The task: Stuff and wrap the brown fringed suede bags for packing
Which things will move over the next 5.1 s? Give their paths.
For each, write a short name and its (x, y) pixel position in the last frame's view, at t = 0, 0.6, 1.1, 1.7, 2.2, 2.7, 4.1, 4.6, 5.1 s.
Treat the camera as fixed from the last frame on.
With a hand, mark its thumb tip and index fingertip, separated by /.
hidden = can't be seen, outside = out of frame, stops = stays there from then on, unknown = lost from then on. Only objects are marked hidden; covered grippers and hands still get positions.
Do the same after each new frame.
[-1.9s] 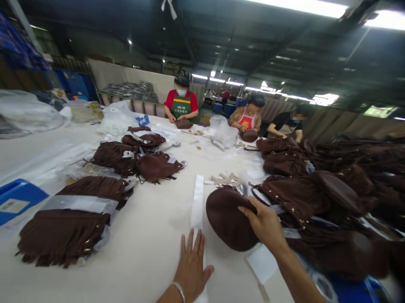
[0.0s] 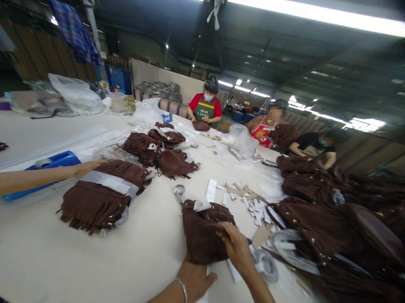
brown fringed suede bag: (206, 231) (206, 229) (206, 230) (203, 231) (203, 231) (203, 234) (199, 234) (203, 236) (203, 235)
left hand: (215, 275)/(211, 256) (196, 267)/(196, 256) (183, 279)/(183, 258) (184, 282)/(188, 265) (184, 229)/(192, 226) (189, 236)/(183, 238) unknown
right hand: (222, 232)/(216, 228) (219, 230)/(215, 223) (222, 244)/(225, 226) (223, 250)/(221, 231) (226, 246)/(218, 237) (229, 245)/(231, 236) (228, 260)/(226, 252) (227, 249)/(231, 228) (214, 228)/(213, 226)

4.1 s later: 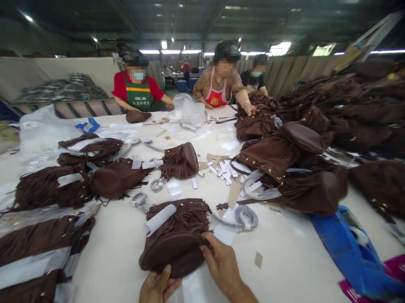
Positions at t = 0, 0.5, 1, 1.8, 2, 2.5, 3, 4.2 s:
brown fringed suede bag: (177, 237) (174, 241) (166, 246) (170, 243) (171, 243) (172, 240) (168, 249) (172, 246)
right hand: (206, 249)/(201, 244) (196, 248)/(194, 220) (175, 234)/(173, 234) (192, 242)/(187, 242) (190, 241)/(189, 241) (193, 240)/(191, 237) (173, 248)/(162, 232) (185, 272)/(166, 265)

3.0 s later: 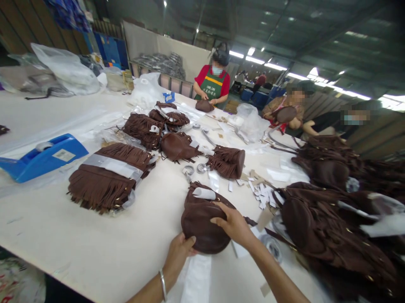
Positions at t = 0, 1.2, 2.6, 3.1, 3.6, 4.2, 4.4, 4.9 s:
left hand: (197, 234)/(197, 235) (186, 220)/(187, 229) (185, 225)/(183, 229) (182, 228)/(180, 229) (175, 223)/(183, 216) (169, 227)/(174, 229) (171, 224)/(177, 224) (193, 234)/(195, 214)
right hand: (216, 221)/(212, 204) (211, 244)/(201, 228) (193, 240)/(185, 231) (190, 184)/(193, 186) (187, 184)/(193, 189) (191, 182)/(195, 189) (192, 182)/(196, 189) (191, 184)/(194, 184)

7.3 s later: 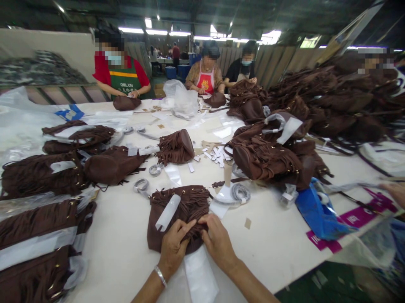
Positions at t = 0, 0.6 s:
left hand: (186, 237)/(195, 221) (201, 252)/(200, 224)
right hand: (208, 233)/(202, 225) (217, 231)/(207, 230)

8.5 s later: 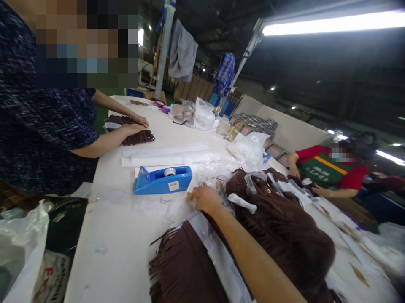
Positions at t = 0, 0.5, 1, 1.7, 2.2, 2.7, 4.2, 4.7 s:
tan hang tag with string: (190, 197) (215, 192) outside outside outside outside outside outside
right hand: (198, 199)/(196, 196) (226, 195)/(223, 195) outside outside outside outside outside outside

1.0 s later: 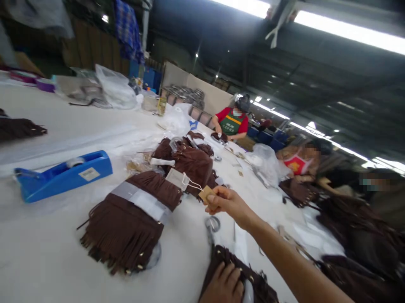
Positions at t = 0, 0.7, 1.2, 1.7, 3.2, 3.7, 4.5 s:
tan hang tag with string: (205, 194) (238, 219) (232, 222) (235, 223) (246, 238) (246, 242) (225, 219)
left hand: (243, 298)/(244, 292) (244, 288)/(247, 285) (226, 233)/(221, 217) (224, 221)/(220, 227) (246, 225)/(245, 232) (241, 221)/(239, 227) (230, 222)/(228, 224)
right hand: (209, 198)/(210, 201) (244, 220)/(238, 222) (238, 222)/(233, 225) (238, 223)/(233, 220) (246, 229)/(247, 233) (243, 227)/(240, 229) (237, 232)/(234, 233)

